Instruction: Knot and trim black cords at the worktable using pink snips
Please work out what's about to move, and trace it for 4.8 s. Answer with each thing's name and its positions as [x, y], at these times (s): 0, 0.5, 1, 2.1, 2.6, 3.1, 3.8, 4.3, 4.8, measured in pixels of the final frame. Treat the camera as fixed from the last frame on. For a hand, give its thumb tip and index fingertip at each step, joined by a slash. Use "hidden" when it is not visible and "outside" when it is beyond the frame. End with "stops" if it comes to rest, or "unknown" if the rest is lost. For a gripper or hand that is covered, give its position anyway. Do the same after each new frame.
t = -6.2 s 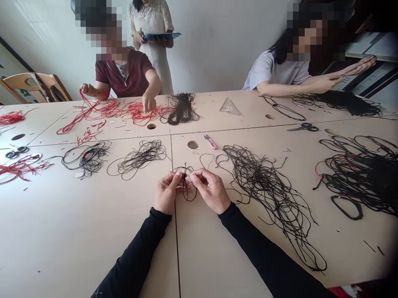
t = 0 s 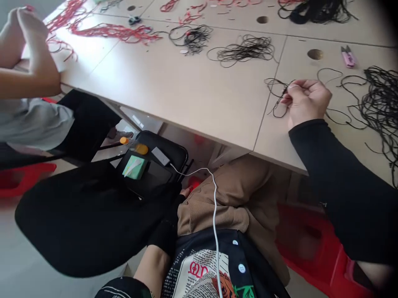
small looped black cord: [279, 96] [276, 99] [293, 76] [314, 57] [311, 57] [311, 57] [311, 56] [314, 61] [315, 58]
right hand: [289, 87]/[294, 84] [280, 92]/[287, 88] [309, 62]/[303, 66] [332, 47]/[323, 53] [332, 47]/[322, 54] [329, 48]/[314, 63] [328, 47]/[313, 62] [340, 43]/[322, 61] [340, 43]/[335, 47]

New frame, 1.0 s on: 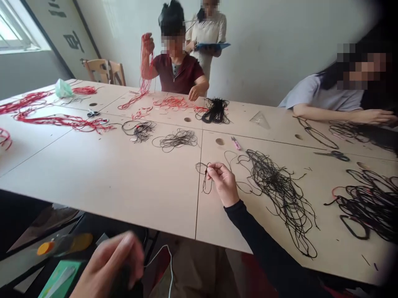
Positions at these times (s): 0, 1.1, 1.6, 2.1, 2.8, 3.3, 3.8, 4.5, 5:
small looped black cord: [205, 175] [215, 160] stops
left hand: [135, 240]/[138, 261] [218, 155]/[216, 159] [216, 154]/[213, 159] [215, 153]/[212, 157] [216, 154]/[213, 159] [222, 160]/[218, 165] [221, 158]/[218, 162] [216, 153]/[214, 159] [217, 154]/[215, 160]
right hand: [210, 169]/[209, 168] [220, 157]/[219, 157] [220, 156]/[219, 156] [219, 156]/[217, 161] [218, 157]/[216, 160] [223, 155]/[220, 161] [223, 155]/[223, 154] [220, 157]/[215, 157] [220, 159]/[216, 157]

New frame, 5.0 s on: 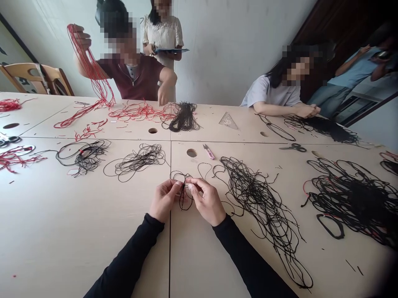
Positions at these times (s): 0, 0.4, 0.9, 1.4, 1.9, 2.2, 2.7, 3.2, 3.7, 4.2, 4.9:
left hand: [184, 181]/[184, 188] [183, 181]/[181, 188] [189, 188]/[185, 189] [190, 190]/[185, 189] [191, 190]/[187, 191] [191, 188]/[187, 191] [188, 184]/[185, 189] [190, 186]/[186, 193] [185, 183]/[182, 189] [190, 191]/[184, 200] [190, 188]/[184, 197]
right hand: [190, 185]/[185, 182] [190, 186]/[185, 187] [191, 184]/[188, 185] [192, 184]/[189, 187] [191, 183]/[189, 186] [191, 183]/[190, 189] [189, 185]/[187, 191] [190, 182]/[191, 188] [187, 188]/[187, 192] [187, 186]/[185, 190] [194, 183]/[198, 179]

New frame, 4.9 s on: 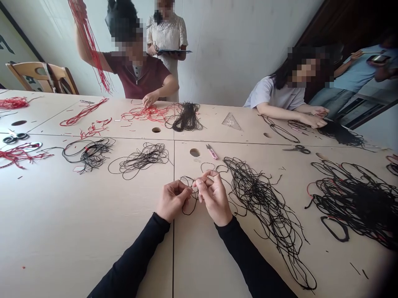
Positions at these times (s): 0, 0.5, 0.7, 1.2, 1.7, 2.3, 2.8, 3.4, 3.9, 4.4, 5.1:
left hand: [194, 187]/[188, 195] [190, 181]/[186, 185] [193, 183]/[188, 186] [192, 182]/[188, 186] [190, 181]/[187, 184] [191, 182]/[188, 185] [193, 183]/[192, 186] [192, 184]/[182, 182] [194, 185]/[189, 183] [193, 185]/[185, 183] [193, 183]/[189, 186]
right hand: [198, 181]/[202, 178] [194, 182]/[192, 180] [194, 181]/[192, 182] [191, 186]/[189, 187] [190, 188]/[187, 188] [193, 186]/[189, 187] [194, 183]/[191, 182] [194, 182]/[192, 182] [194, 183]/[198, 181] stops

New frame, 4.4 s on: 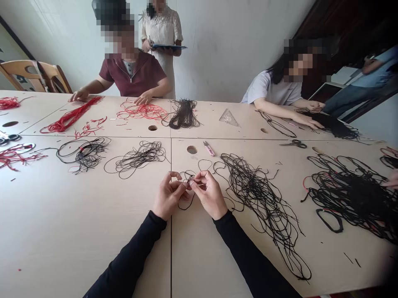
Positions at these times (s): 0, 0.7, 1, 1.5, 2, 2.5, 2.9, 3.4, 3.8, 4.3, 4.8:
small looped black cord: [187, 187] [186, 188] [187, 188] [181, 183] [181, 186] [184, 187] [185, 188] [173, 179] [188, 189] [184, 188] [183, 189]
left hand: [189, 182]/[181, 181] [189, 181]/[185, 184] [186, 177]/[181, 181] [171, 171]/[169, 175] [175, 172]/[173, 177] [181, 175]/[184, 179] [188, 180]/[184, 184] [169, 169]/[166, 174] [192, 184]/[188, 187] [184, 177]/[185, 182] [187, 179]/[183, 182]
right hand: [191, 181]/[197, 180] [190, 182]/[194, 181] [188, 184]/[185, 181] [193, 179]/[192, 183] [189, 183]/[188, 186] [191, 181]/[189, 184] [190, 183]/[189, 187] [228, 165]/[227, 162] [193, 180]/[192, 184] [188, 185]/[188, 184] [189, 184]/[189, 187]

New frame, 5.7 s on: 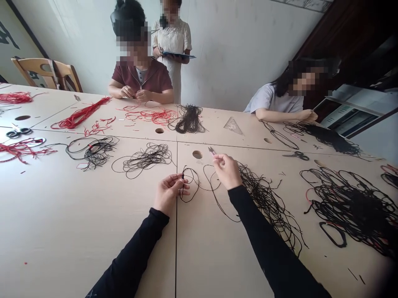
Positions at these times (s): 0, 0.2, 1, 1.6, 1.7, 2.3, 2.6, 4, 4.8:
small looped black cord: [188, 183] [188, 182] [187, 183] [193, 183] [194, 183] [194, 183] [194, 183] [151, 180] [59, 214]
pink thread snips: [214, 152] [214, 153] [203, 175] [195, 191] [195, 191] [196, 191] [195, 191] [202, 189] [202, 187]
left hand: [187, 178]/[183, 176] [186, 177]/[184, 176] [184, 177]/[182, 176] [191, 179]/[187, 180] [192, 180]/[187, 180] [194, 181]/[189, 181] [194, 181]/[188, 182] [145, 171]/[142, 170] [91, 221]/[87, 218]
right hand: [215, 161]/[214, 159] [214, 155]/[215, 155] [206, 169]/[199, 179] [194, 180]/[191, 196] [195, 180]/[191, 195] [195, 179]/[193, 195] [195, 179]/[193, 195] [203, 192]/[201, 193] [202, 191]/[201, 190]

